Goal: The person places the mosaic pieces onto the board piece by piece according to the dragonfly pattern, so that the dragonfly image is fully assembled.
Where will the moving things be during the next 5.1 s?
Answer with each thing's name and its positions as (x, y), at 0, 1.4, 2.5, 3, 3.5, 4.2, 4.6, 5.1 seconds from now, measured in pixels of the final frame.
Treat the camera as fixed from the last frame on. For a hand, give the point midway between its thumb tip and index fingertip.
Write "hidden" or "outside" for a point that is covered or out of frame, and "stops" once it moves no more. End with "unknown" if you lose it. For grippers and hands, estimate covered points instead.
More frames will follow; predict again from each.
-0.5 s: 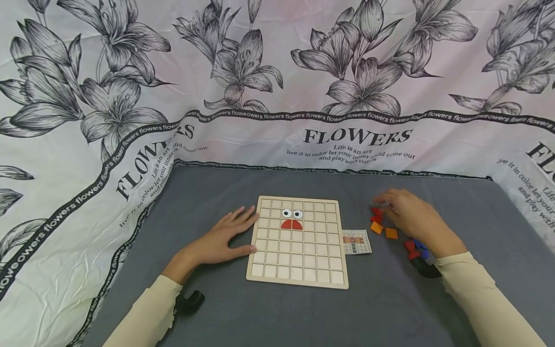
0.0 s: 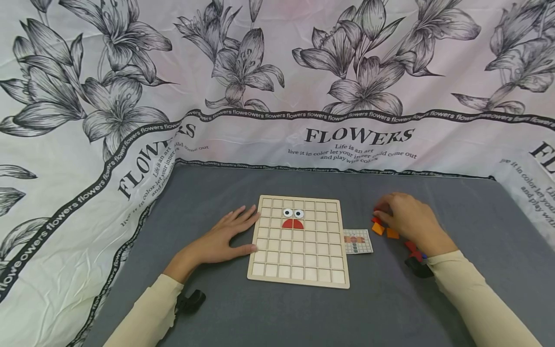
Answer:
red quarter-circle tile: (377, 212) hidden (381, 213) (381, 212) (380, 210) (380, 207) (342, 209) (308, 219)
right hand: (377, 213) (381, 212) (387, 214) (387, 219) (386, 212) (378, 207) (344, 206) (309, 216)

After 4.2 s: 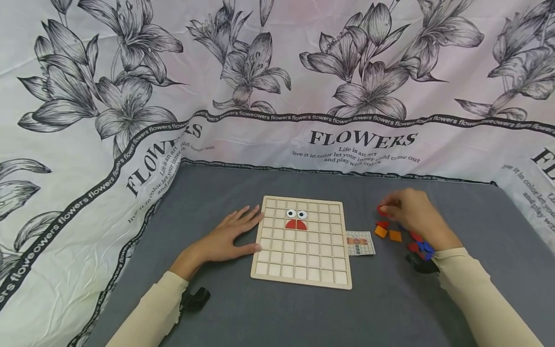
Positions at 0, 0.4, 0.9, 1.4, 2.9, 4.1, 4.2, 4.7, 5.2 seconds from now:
red quarter-circle tile: (382, 209) (345, 210) (312, 219) (295, 230) (287, 233) stops
right hand: (381, 209) (347, 208) (312, 217) (294, 224) (291, 231) (375, 208) (380, 208) (408, 215) (427, 233)

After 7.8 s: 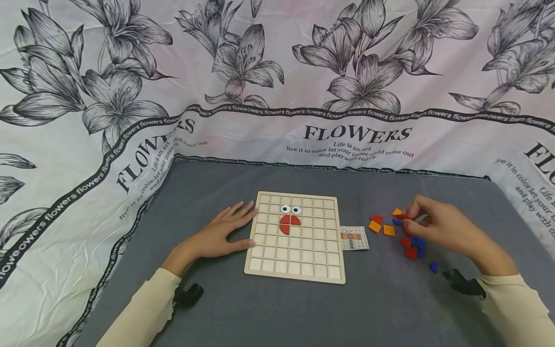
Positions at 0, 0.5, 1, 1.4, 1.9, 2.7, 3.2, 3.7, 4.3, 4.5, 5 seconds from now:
red quarter-circle tile: (401, 217) (380, 215) (353, 217) (328, 218) (308, 225) (294, 230) stops
right hand: (409, 224) (385, 217) (357, 214) (333, 216) (314, 222) (302, 229) (301, 227) (301, 231) (301, 228) (320, 215) (370, 213)

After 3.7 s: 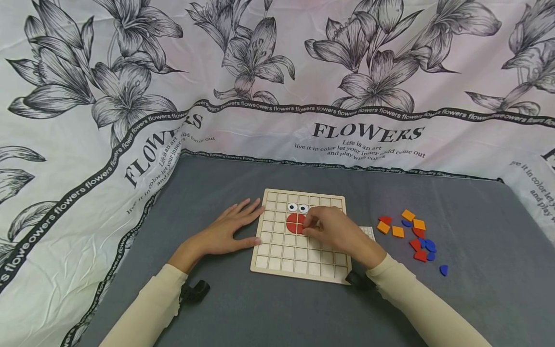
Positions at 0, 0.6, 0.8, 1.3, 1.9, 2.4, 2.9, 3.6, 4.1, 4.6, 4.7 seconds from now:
orange square tile: (398, 231) (398, 231) (398, 231) (398, 231) (398, 231) (399, 231) (399, 231) (400, 231) (393, 222) (365, 211) (357, 211)
right hand: (308, 230) (309, 227) (329, 215) (379, 214) (401, 228) (398, 232) (398, 233) (402, 232) (394, 225) (369, 215) (362, 213)

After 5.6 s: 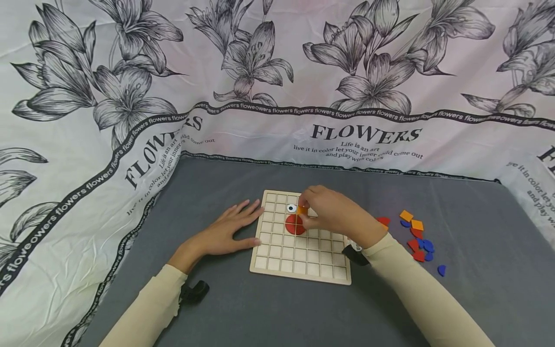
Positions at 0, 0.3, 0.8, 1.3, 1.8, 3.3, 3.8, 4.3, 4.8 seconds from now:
orange square tile: (303, 210) (290, 213) (281, 216) stops
right hand: (309, 215) (296, 216) (288, 218) (285, 217) (283, 216) (295, 211) (330, 207) (374, 202) (407, 212)

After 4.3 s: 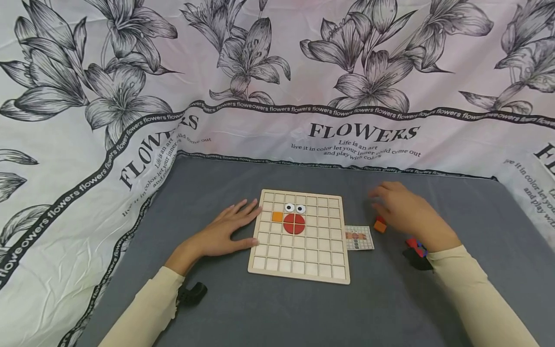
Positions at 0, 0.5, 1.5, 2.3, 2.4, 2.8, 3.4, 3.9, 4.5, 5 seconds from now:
orange square tile: (404, 215) (404, 215) (404, 213) (406, 210) (407, 210) (398, 206) (361, 205) (325, 210) (292, 219) (279, 223)
right hand: (372, 201) (405, 211) (405, 217) (408, 213) (408, 213) (400, 210) (365, 208) (331, 212) (298, 220) (287, 226)

